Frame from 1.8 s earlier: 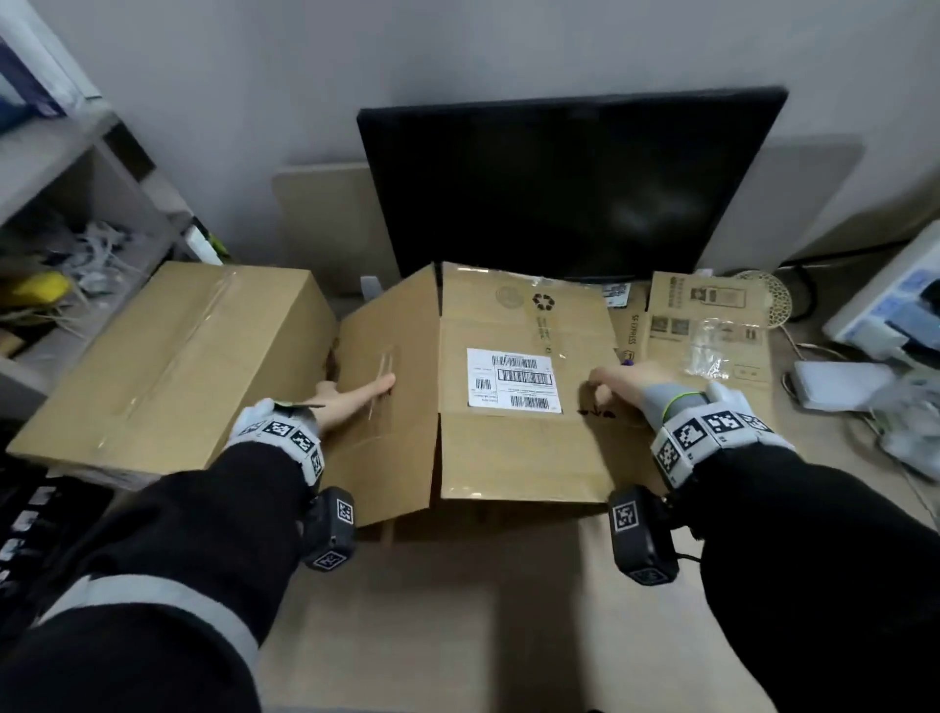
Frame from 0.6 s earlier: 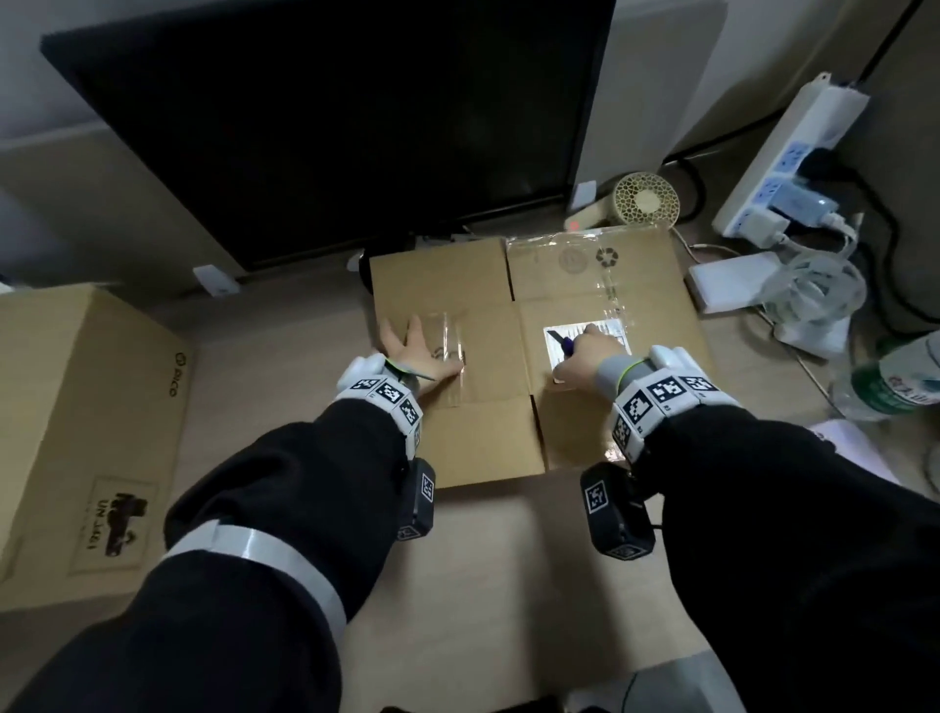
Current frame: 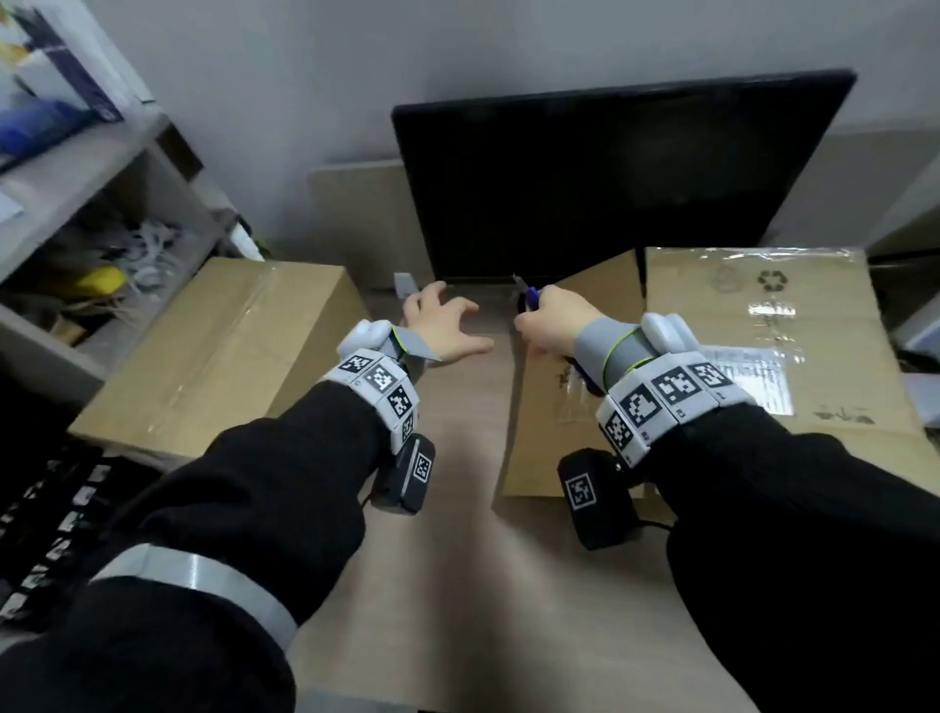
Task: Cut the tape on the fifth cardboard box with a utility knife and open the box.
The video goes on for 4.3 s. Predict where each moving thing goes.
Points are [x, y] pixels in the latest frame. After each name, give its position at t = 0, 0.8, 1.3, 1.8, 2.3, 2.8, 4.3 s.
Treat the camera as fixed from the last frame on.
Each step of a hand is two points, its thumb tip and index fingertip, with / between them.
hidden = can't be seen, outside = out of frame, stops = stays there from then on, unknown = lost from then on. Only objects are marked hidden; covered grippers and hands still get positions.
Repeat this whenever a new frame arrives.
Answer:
brown Pico cardboard box: [228, 353] [221, 368] [288, 373] [331, 373] [342, 378] [331, 408] [360, 398]
blue utility knife: [532, 300] [318, 409] [431, 392] [454, 445] [488, 467] [512, 461] [512, 444]
left hand: [491, 341]/[475, 305] [199, 386]/[138, 358] [289, 421]/[238, 389] [361, 421]/[348, 360] [374, 426]/[352, 372] [403, 452]/[403, 382] [493, 361]/[467, 327]
right hand: [530, 322]/[534, 325] [276, 388]/[297, 395] [409, 360]/[424, 372] [437, 392]/[426, 418] [473, 417]/[471, 425] [498, 417]/[480, 438] [499, 399]/[480, 394]

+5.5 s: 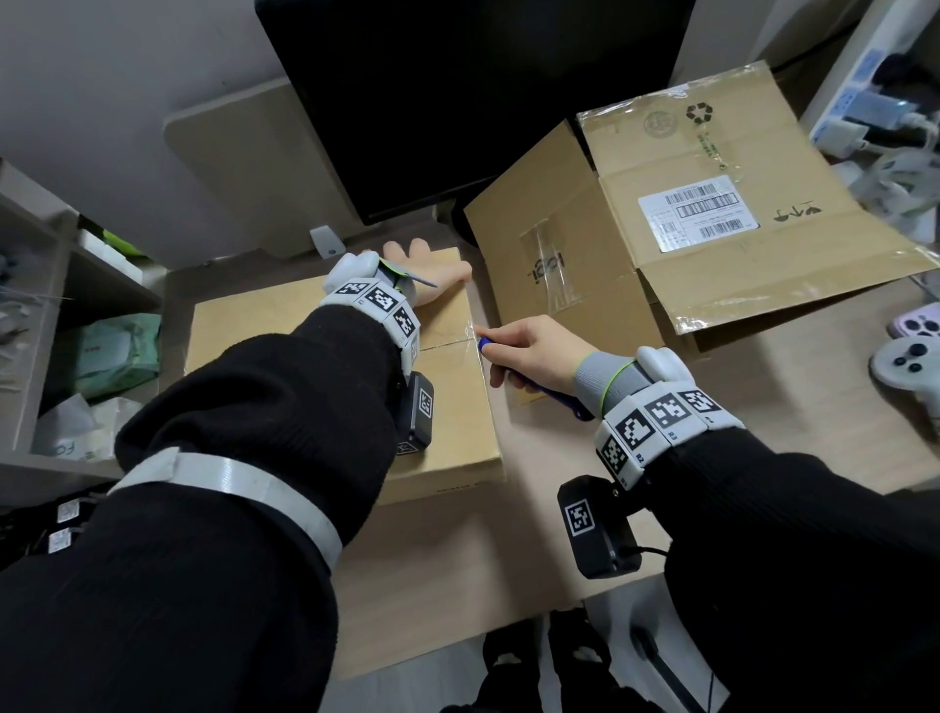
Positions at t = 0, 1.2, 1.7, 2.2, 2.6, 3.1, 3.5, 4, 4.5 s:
brown Pico cardboard box: [345, 368] [347, 434] [326, 455] [384, 441] [376, 444] [281, 414] [277, 412] stops
blue utility knife: [529, 375] [509, 357] [476, 369] [521, 399] [510, 368] [489, 422] [462, 393] [460, 371] [456, 365]
left hand: [466, 276]/[418, 253] [429, 321]/[406, 311] unknown
right hand: [484, 344]/[463, 346] [467, 310]/[454, 326] [435, 325]/[437, 337] [509, 346]/[499, 353] [495, 314]/[492, 319] [457, 372]/[455, 377] [425, 353]/[414, 359] [425, 344]/[424, 341] [422, 334]/[422, 336]

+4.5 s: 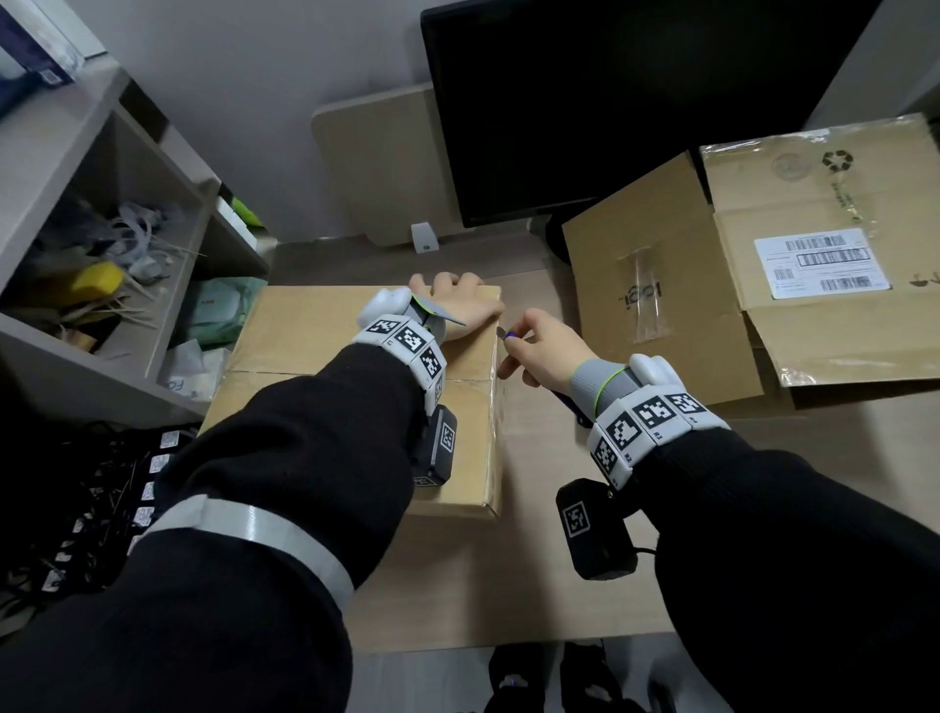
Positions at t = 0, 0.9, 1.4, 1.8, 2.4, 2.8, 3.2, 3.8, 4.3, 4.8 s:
brown Pico cardboard box: [360, 385] [361, 384] [379, 394] [377, 404] [365, 410] [333, 421] [332, 427] [338, 425] [359, 413] [365, 414]
blue utility knife: [540, 375] [549, 462] [595, 422] [432, 358] [273, 353] [241, 356] [239, 360] [259, 366] [321, 374] [369, 379]
left hand: [496, 308]/[475, 287] [494, 306]/[473, 287] [463, 325]/[423, 276] [308, 377]/[216, 358] [255, 395]/[227, 383] [257, 394]/[228, 381] [236, 403]/[218, 380] [246, 402]/[233, 384] [262, 400]/[234, 392] [261, 383]/[216, 390]
right hand: [512, 340]/[512, 341] [506, 455]/[508, 460] [551, 395]/[551, 395] [429, 360]/[418, 355] [277, 361]/[257, 354] [244, 356]/[239, 355] [250, 353]/[247, 352] [266, 364]/[263, 365] [331, 372]/[322, 372] [384, 378]/[365, 376]

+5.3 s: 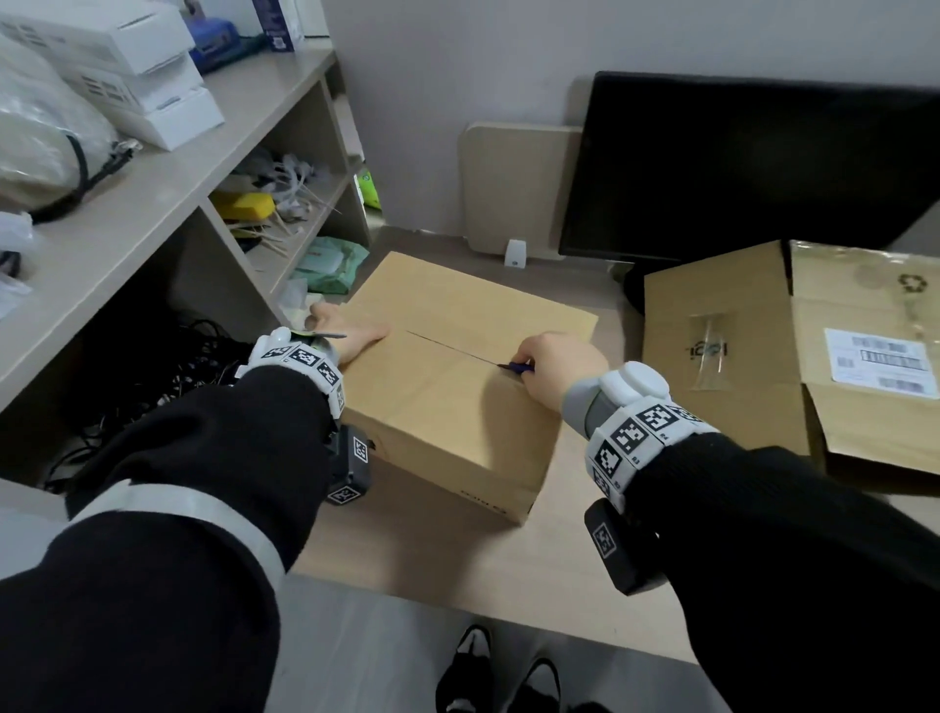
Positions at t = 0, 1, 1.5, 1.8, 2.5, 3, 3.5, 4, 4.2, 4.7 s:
brown Pico cardboard box: [452, 375] [458, 371] [456, 376] [467, 377] [458, 373] [471, 383] [466, 398] [440, 416] [439, 408] [448, 394]
blue utility knife: [520, 368] [604, 399] [643, 393] [596, 357] [590, 356] [596, 361] [569, 380] [504, 446] [502, 447] [449, 428]
left hand: [391, 333]/[328, 319] [499, 358]/[492, 315] [507, 363]/[501, 359] [515, 356]/[505, 362] [506, 350]/[504, 356] [521, 325]/[498, 352] [461, 438]/[437, 440] [396, 556]/[406, 428] [411, 530]/[398, 443] [429, 492]/[424, 424]
right hand: [534, 368]/[513, 365] [612, 396]/[586, 392] [646, 399]/[628, 390] [584, 366]/[594, 374] [574, 353]/[572, 351] [573, 381]/[573, 347] [560, 373]/[585, 381] [495, 446]/[515, 454] [494, 444]/[515, 455] [442, 430]/[461, 449]

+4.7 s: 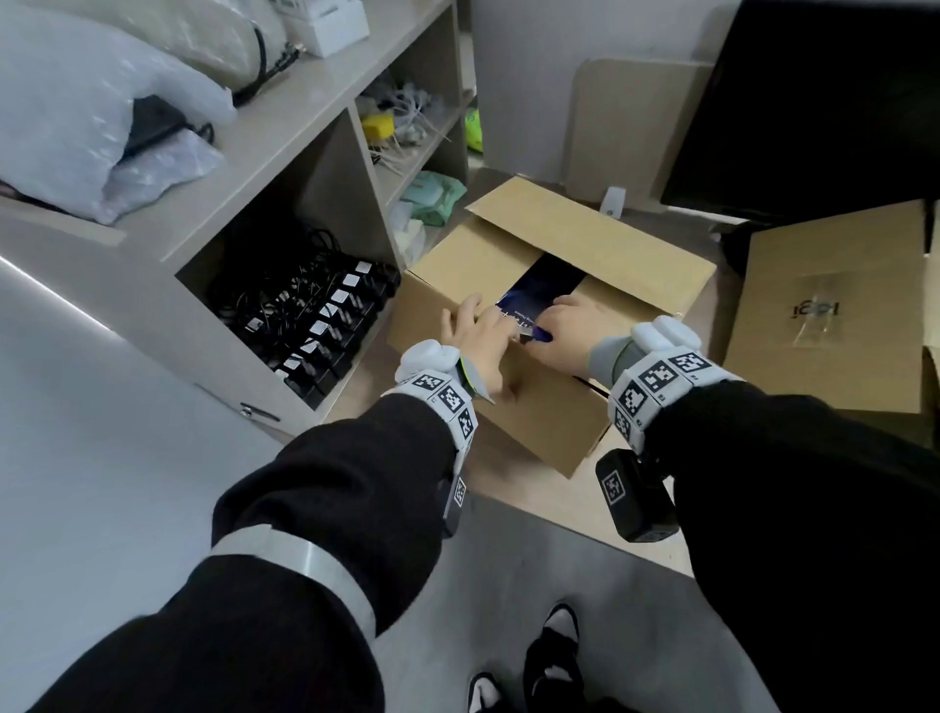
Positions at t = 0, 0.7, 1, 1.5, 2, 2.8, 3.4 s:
brown Pico cardboard box: [540, 309] [550, 290] [550, 293] [545, 299] [534, 305] [551, 319] [518, 340]
blue utility knife: [540, 335] [692, 307] [742, 332] [661, 372] [649, 358] [596, 275] [610, 306]
left hand: [510, 396]/[513, 336] [522, 408]/[507, 343] [523, 410]/[500, 346] [522, 430]/[502, 367] [526, 432]/[508, 372] [450, 277]/[441, 216] [496, 315]/[480, 307]
right hand: [533, 337]/[550, 355] [669, 328]/[704, 346] [757, 349]/[761, 376] [625, 389]/[701, 372] [639, 396]/[655, 405] [595, 306]/[604, 310] [596, 328]/[597, 329]

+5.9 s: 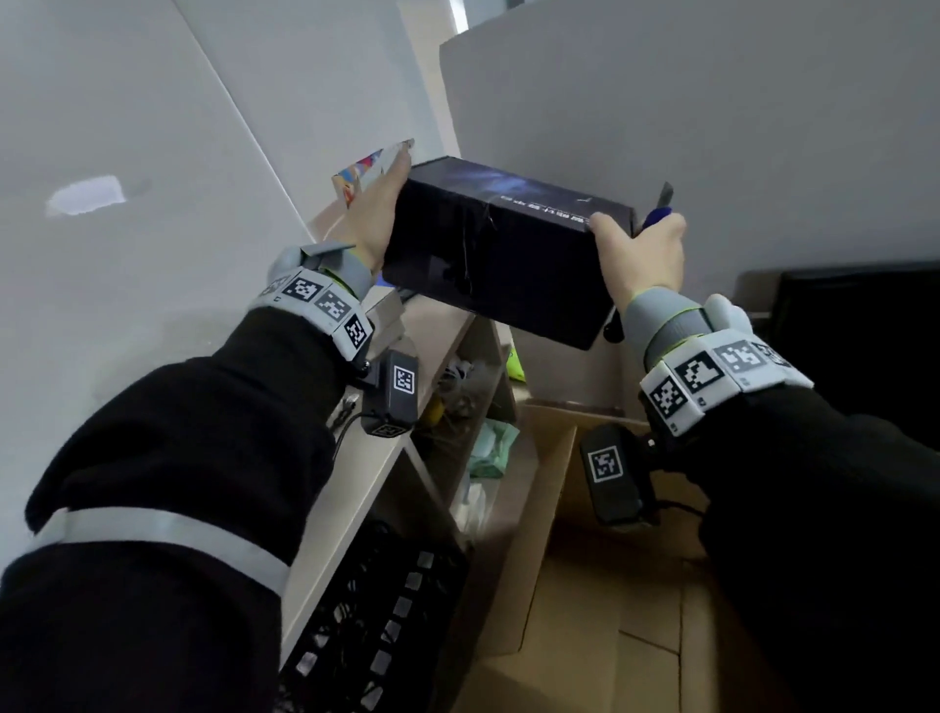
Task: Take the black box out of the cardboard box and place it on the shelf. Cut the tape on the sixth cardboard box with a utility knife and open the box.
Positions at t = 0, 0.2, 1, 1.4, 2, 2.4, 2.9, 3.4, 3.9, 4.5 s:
brown Pico cardboard box: [602, 588] [602, 588] [602, 588] [602, 588] [602, 588] [602, 588] [602, 588] [633, 512] [617, 482] [693, 501]
blue utility knife: [649, 235] [605, 244] [491, 248] [448, 278] [471, 314] [518, 321] [693, 361] outside outside outside
black product box: [502, 250] [484, 255] [415, 242] [394, 261] [406, 262] [395, 262] [413, 293] stops
left hand: [410, 141]/[426, 176] [414, 188]/[405, 203] [329, 225]/[333, 210] [326, 241]/[325, 252] [393, 238]/[388, 243] [470, 254]/[464, 246] [642, 374]/[617, 378] outside/[770, 657] outside [851, 533]/[767, 465]
right hand: [606, 213]/[641, 225] [564, 222]/[599, 240] [465, 238]/[488, 236] [428, 262]/[441, 248] [450, 305]/[464, 290] [497, 307]/[510, 294] [647, 342]/[666, 330] [910, 524]/[921, 527] outside outside

